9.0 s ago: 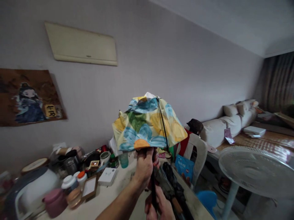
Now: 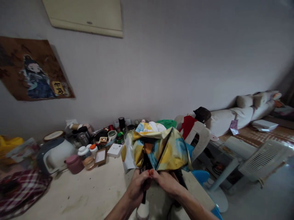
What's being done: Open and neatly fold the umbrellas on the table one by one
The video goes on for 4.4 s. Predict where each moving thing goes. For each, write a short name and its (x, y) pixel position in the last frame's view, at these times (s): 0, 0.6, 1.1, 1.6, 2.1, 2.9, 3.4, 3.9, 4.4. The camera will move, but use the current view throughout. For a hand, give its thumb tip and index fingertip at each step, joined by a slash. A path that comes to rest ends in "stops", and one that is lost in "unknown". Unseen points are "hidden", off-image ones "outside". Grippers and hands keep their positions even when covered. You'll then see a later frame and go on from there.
yellow and blue floral umbrella: (155, 150) (148, 137) (145, 135) (148, 143) (148, 142) (146, 139) (141, 133) (142, 137) (144, 142)
left hand: (152, 170)/(146, 175) (144, 150)/(141, 155) (145, 147)/(142, 153) (149, 155)/(146, 160) (149, 155)/(148, 161) (143, 152)/(141, 153) (140, 150)/(136, 152) unknown

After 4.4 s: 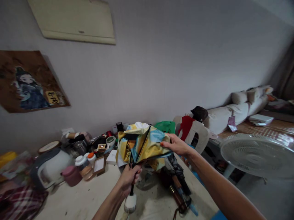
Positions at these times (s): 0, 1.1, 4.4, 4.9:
yellow and blue floral umbrella: (142, 147) (145, 150) (132, 149) (129, 149)
right hand: (160, 145)/(161, 145) (165, 132)/(161, 129) (151, 156)/(151, 156) (154, 154)/(155, 146)

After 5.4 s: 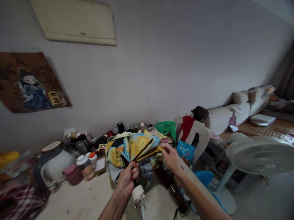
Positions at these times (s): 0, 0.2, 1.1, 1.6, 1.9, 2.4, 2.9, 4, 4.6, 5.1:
yellow and blue floral umbrella: (131, 154) (130, 157) (150, 193) (156, 181) (154, 182) (155, 182) (154, 184) (151, 188) (150, 195) (151, 191)
left hand: (135, 161)/(134, 165) (134, 162)/(134, 165) (141, 156)/(144, 166) (141, 175)/(146, 165) (127, 158)/(131, 154) (133, 168)/(139, 174) (132, 186)/(129, 186) (114, 201)/(109, 200) (140, 174)/(141, 178) (121, 165)/(121, 168)
right hand: (164, 149)/(161, 148) (167, 150)/(164, 147) (139, 163)/(141, 163) (141, 148)/(145, 151) (144, 145)/(147, 149) (145, 145)/(148, 149) (145, 148)/(148, 152) (146, 155)/(149, 156) (140, 174)/(144, 172) (142, 167)/(148, 168)

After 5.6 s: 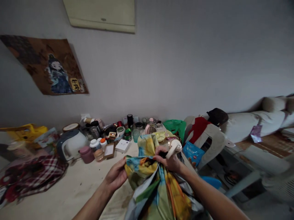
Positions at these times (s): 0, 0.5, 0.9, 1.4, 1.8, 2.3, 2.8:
yellow and blue floral umbrella: (158, 185) (158, 182) (156, 182) (157, 189) (153, 188) (153, 187) (153, 185)
left hand: (129, 162)/(130, 161) (124, 164)/(126, 158) (124, 160)/(128, 158) (138, 186)/(144, 169) (125, 160)/(128, 156) (127, 155)/(129, 147) (128, 166)/(128, 160)
right hand: (153, 157)/(157, 159) (156, 152)/(159, 154) (156, 152)/(159, 154) (152, 156)/(156, 156) (148, 158)/(152, 159) (148, 154)/(151, 156) (149, 152)/(152, 154)

